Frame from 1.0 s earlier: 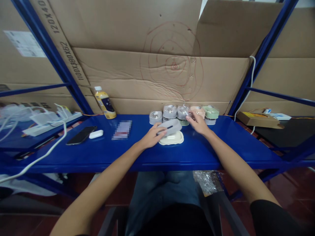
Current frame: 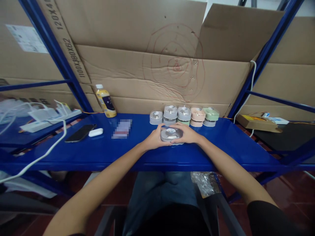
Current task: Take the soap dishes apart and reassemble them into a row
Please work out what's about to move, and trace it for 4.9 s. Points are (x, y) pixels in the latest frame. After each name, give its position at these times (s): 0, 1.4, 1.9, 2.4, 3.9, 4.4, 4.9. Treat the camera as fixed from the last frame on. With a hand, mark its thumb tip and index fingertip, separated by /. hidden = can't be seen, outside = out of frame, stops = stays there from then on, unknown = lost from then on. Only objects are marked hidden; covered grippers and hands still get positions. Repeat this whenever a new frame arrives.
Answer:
gray soap dish: (171, 136) (155, 110) (157, 111) (143, 112) (139, 112) stops
gray soap dish: (156, 118) (156, 118) (159, 121) (143, 122) (139, 122) stops
gray soap dish: (170, 112) (170, 112) (170, 111) (157, 111) (154, 112) stops
gray soap dish: (169, 122) (169, 122) (170, 122) (156, 122) (153, 122) stops
gray soap dish: (184, 113) (184, 113) (184, 113) (170, 113) stops
green soap dish: (184, 123) (184, 123) (184, 123) (170, 123) stops
peach soap dish: (198, 114) (198, 114) (198, 114) (184, 114) stops
peach soap dish: (196, 123) (196, 123) (197, 123) (184, 123) stops
green soap dish: (211, 114) (211, 114) (204, 114) (197, 114) (173, 135) (172, 135) (165, 122)
gray soap dish: (210, 123) (209, 123) (203, 123) (197, 123) (195, 119) stops
clear soap dish lid: hidden hidden hidden hidden (173, 131) (186, 121) (192, 125)
left hand: (172, 144)/(166, 124) (160, 111)/(147, 108) (153, 108)/(150, 108) (136, 108)/(136, 109) (171, 143)/(170, 123) (171, 142)/(172, 130) (160, 123)/(159, 128)
right hand: (172, 143)/(168, 127) (223, 108)/(219, 111) unknown

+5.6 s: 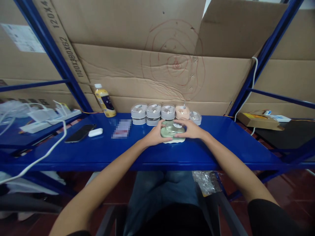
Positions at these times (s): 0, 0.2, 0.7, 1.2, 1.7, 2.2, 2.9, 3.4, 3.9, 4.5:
peach soap dish: (183, 112) (183, 112) (183, 112) (183, 112) (183, 112) (183, 112) (185, 110) (173, 135) (170, 135) (160, 116)
green soap dish: (172, 132) (172, 133) (173, 135) (172, 138) (223, 129) (204, 117) (207, 119) stops
clear soap dish lid: (175, 127) (174, 129) (174, 131) (173, 134) hidden hidden hidden hidden hidden hidden
clear soap dish lid: hidden hidden hidden hidden hidden hidden hidden (173, 131) (171, 131) (188, 116)
left hand: (172, 140)/(167, 120) (173, 142)/(167, 119) (174, 144)/(169, 120) (172, 148)/(170, 124) (172, 144)/(170, 127) (171, 144)/(170, 128) (171, 142)/(170, 127) (168, 144)/(168, 125) (170, 145)/(169, 124) (154, 121)/(156, 127)
right hand: (175, 137)/(172, 122) (172, 141)/(168, 124) (172, 142)/(168, 126) (172, 147)/(170, 128) (223, 123)/(227, 123) (206, 113)/(211, 114) (183, 112)/(188, 105) (182, 143)/(172, 126) (171, 142)/(167, 124) (187, 118)/(186, 113)

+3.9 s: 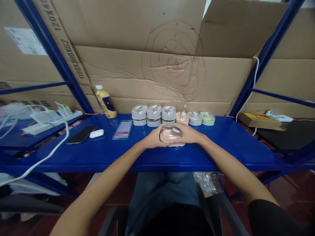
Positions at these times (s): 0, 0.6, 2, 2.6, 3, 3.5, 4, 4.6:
peach soap dish: (171, 136) (161, 117) (171, 134) (175, 134) (211, 105) (207, 112) stops
clear soap dish lid: (172, 132) (189, 116) (172, 132) (175, 130) hidden hidden hidden hidden
left hand: (171, 145)/(170, 124) (155, 122)/(157, 128) (172, 143)/(168, 121) (168, 139)/(165, 122) (167, 134)/(165, 124) (168, 135)/(166, 126) (168, 135)/(166, 127) (169, 137)/(167, 128)
right hand: (172, 142)/(168, 125) (188, 118)/(187, 114) (171, 145)/(165, 127) (179, 142)/(173, 123) (206, 109)/(216, 102) (202, 112)/(216, 110) (187, 122)/(191, 116) unknown

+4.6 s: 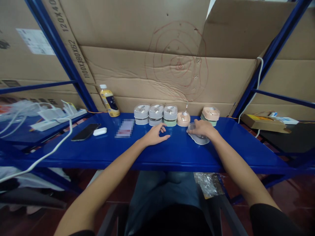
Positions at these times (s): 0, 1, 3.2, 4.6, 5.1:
peach soap dish: (184, 119) (184, 119) (184, 119) (184, 135) (176, 138)
gray soap dish: hidden (172, 130) hidden (197, 117) (197, 117)
clear soap dish lid: hidden hidden hidden (182, 129) (183, 121)
left hand: (171, 137)/(168, 127) (168, 134)/(170, 133) (169, 138)/(168, 130) (171, 141)/(168, 129) (172, 147)/(172, 125)

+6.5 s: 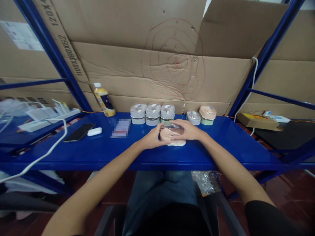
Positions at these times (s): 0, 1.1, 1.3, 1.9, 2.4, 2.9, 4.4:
gray soap dish: (168, 111) (168, 111) (168, 111) (166, 111) (171, 117) (171, 136) (170, 134)
peach soap dish: (172, 134) (182, 129) (181, 121) (181, 117) stops
clear soap dish lid: (174, 128) (184, 125) hidden hidden hidden hidden hidden
clear soap dish lid: hidden hidden hidden hidden hidden (171, 133) (177, 124)
left hand: (170, 143)/(167, 124) (165, 135)/(165, 127) (165, 136)/(165, 129) (165, 136)/(165, 130) (167, 134)/(160, 119) (169, 145)/(168, 125) (167, 137)/(167, 128)
right hand: (172, 140)/(168, 122) (182, 136)/(181, 123) (179, 126)/(182, 118) (160, 113)/(170, 108) (175, 121)/(174, 110) (176, 146)/(168, 127) (174, 133)/(172, 119)

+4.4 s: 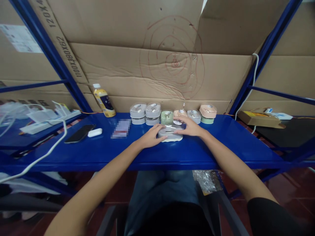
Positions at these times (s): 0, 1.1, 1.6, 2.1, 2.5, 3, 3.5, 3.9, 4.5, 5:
gray soap dish: (170, 133) (171, 134) (170, 135) (169, 135) (169, 135) (192, 108) (191, 111) (195, 111) stops
peach soap dish: (180, 115) (180, 115) (180, 115) (180, 115) (180, 115) (180, 115) (180, 115) (178, 120) (167, 134) (170, 132)
clear soap dish lid: hidden hidden hidden hidden hidden hidden hidden hidden (168, 131) (181, 118)
clear soap dish lid: (177, 123) (173, 131) (171, 132) (170, 132) (170, 131) hidden hidden hidden hidden hidden
left hand: (167, 137)/(167, 128) (170, 143)/(169, 125) (169, 143)/(168, 124) (168, 144)/(166, 123) (167, 143)/(167, 124) (162, 128)/(161, 120) (162, 129)/(161, 122) (162, 129)/(161, 123) (168, 145)/(166, 122) (168, 137)/(170, 134)
right hand: (174, 133)/(172, 119) (170, 141)/(166, 125) (170, 144)/(166, 125) (169, 143)/(166, 126) (174, 146)/(168, 125) (188, 112)/(197, 104) (185, 112)/(191, 105) (173, 126)/(178, 118) (168, 144)/(164, 124) (179, 123)/(179, 116)

